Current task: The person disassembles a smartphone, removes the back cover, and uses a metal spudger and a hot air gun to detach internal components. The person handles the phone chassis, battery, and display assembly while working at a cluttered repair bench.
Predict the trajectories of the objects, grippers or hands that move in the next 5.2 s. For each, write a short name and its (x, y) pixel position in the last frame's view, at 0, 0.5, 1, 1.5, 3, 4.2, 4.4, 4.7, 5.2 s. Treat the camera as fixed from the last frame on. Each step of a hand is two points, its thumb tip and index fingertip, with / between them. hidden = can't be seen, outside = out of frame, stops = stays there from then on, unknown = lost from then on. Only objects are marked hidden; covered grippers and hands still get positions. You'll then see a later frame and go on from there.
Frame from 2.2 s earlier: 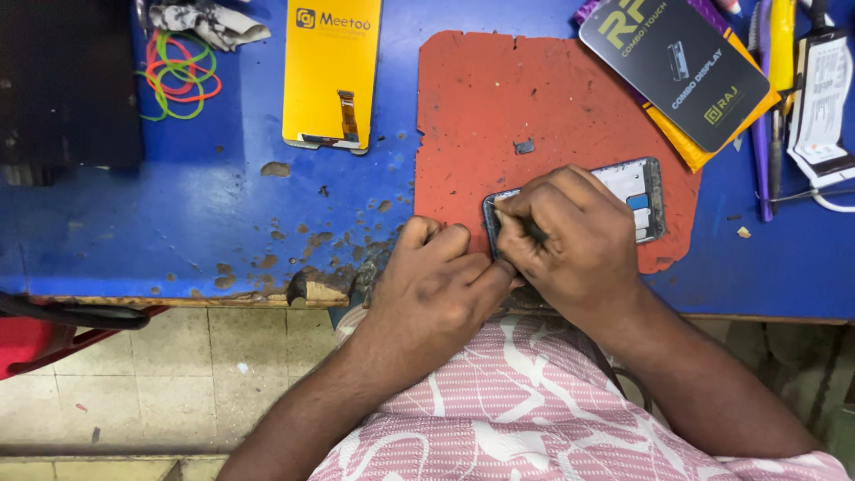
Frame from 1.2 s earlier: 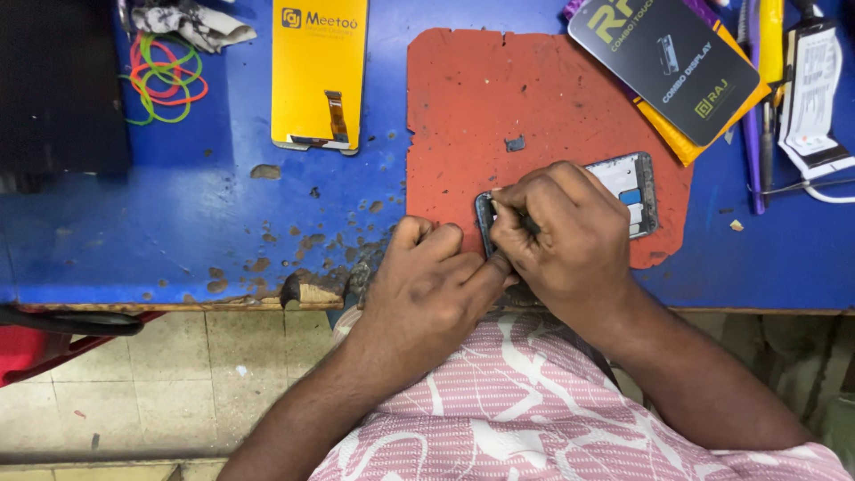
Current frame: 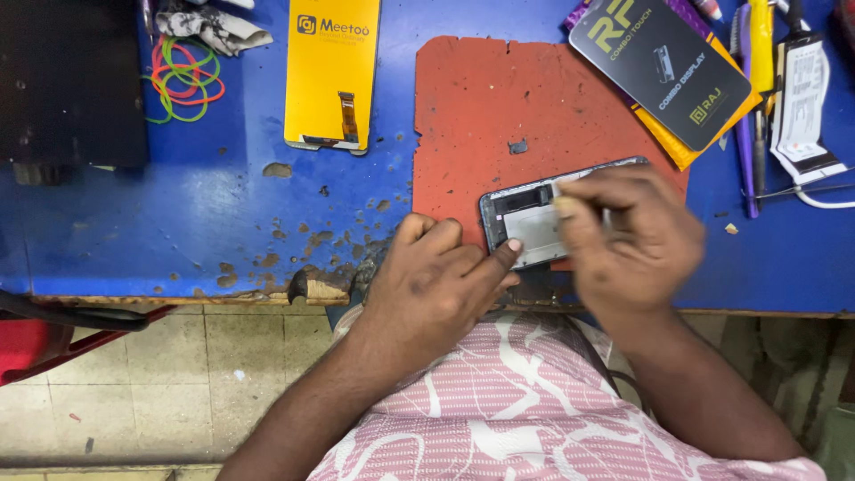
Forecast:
smartphone chassis: (568, 211) (555, 213) (543, 204) (578, 233) (553, 208) stops
small metal scraper blade: (556, 192) (665, 229) (641, 218) (688, 225) (480, 173) (481, 173) (478, 190) (477, 194) (479, 180)
left hand: (512, 286)/(513, 250) (504, 280)/(492, 204) (540, 315)/(483, 234) (507, 244)/(619, 208) (473, 255)/(446, 125) (481, 255)/(446, 125) stops
right hand: (564, 197)/(576, 186) (664, 234)/(667, 233) (643, 229)/(646, 226) (691, 237)/(693, 234) (503, 184)/(493, 167) (506, 183)/(496, 172) (502, 194)/(491, 180) (502, 197)/(491, 183) (501, 191)/(494, 176)

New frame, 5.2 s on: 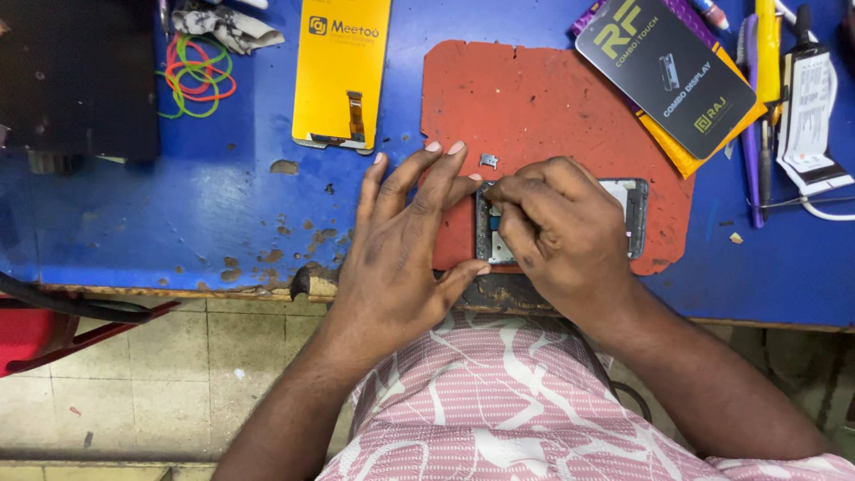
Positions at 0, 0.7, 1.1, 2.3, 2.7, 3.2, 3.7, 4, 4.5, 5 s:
small metal scraper blade: (485, 196) (485, 198) (487, 203) hidden hidden hidden (488, 256) (490, 231) (490, 250) (487, 255)
left hand: (487, 270)/(455, 146) (487, 272)/(456, 146) (484, 270)/(455, 144) (483, 272)/(454, 147) (487, 272)/(454, 148) (485, 271)/(453, 147) (483, 271)/(454, 147) (483, 275)/(463, 153) (480, 274)/(468, 157) (477, 272)/(469, 157)
right hand: (507, 208)/(499, 193) (508, 213)/(499, 197) (507, 219)/(500, 202) (498, 227)/(491, 208) (500, 209)/(496, 192) (499, 212)/(495, 192) (498, 251)/(493, 236) (501, 228)/(498, 212) (497, 249)/(497, 232) (501, 256)/(494, 243)

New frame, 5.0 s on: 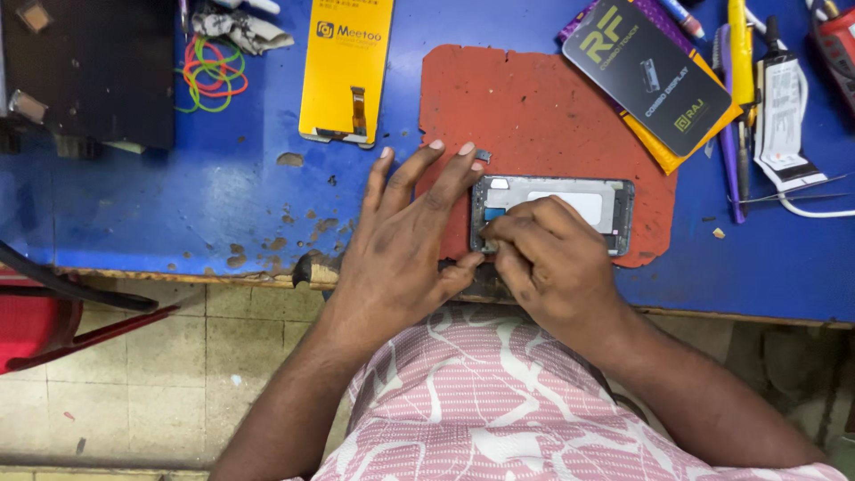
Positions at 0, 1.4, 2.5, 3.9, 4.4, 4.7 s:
small metal scraper blade: (486, 244) (480, 247) (484, 245) (479, 250) (478, 243) (520, 236)
right hand: (499, 246)/(493, 233) (506, 258)/(489, 241) (508, 250)/(496, 234) (503, 261)/(487, 245) (502, 255)/(487, 234) (547, 242)/(535, 231)

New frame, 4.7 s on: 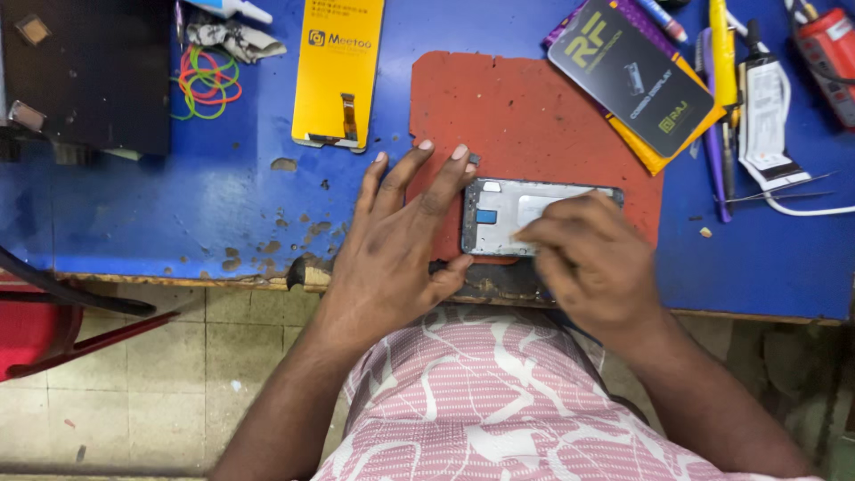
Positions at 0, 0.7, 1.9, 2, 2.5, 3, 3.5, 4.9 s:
smartphone chassis: (542, 220) (545, 246) (547, 229) (544, 225) (553, 220) (558, 230) (566, 232) (565, 232)
small metal scraper blade: (514, 238) (651, 245) (660, 233) (660, 233) (660, 233) hidden hidden hidden
red electric rotary tool with needle tip: (828, 61) (828, 61) outside outside (786, 311) (640, 256) (641, 251) (645, 247)
left hand: (469, 263)/(458, 150) (474, 282)/(476, 176) (486, 268)/(476, 166) (483, 266)/(474, 167) (466, 233)/(487, 213) (517, 272)/(533, 236) (524, 277)/(538, 241) (526, 278)/(538, 247)
right hand: (540, 243)/(528, 232) (676, 269)/(670, 254) (810, 230)/outside (737, 262)/(813, 184) (671, 296)/(674, 237) (609, 267)/(627, 204) (613, 260)/(633, 201) (619, 251)/(639, 195)

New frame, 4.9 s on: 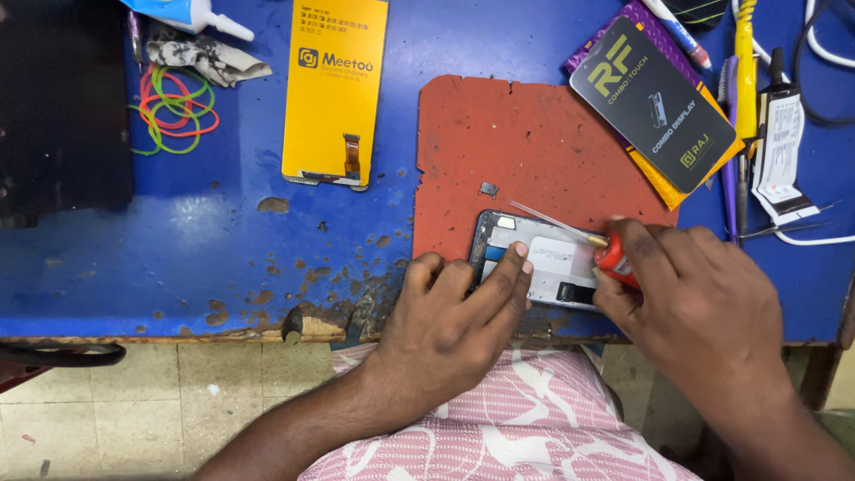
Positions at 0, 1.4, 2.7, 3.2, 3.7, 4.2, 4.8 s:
red electric rotary tool with needle tip: (625, 261) (633, 267) (673, 272) (654, 266) (666, 269) (631, 263) (650, 267)
right hand: (601, 277)/(625, 224) (608, 280)/(630, 229) (643, 289)/(677, 239) (628, 285)/(653, 235) (642, 285)/(667, 241) (605, 283)/(628, 226) (622, 288)/(649, 232)

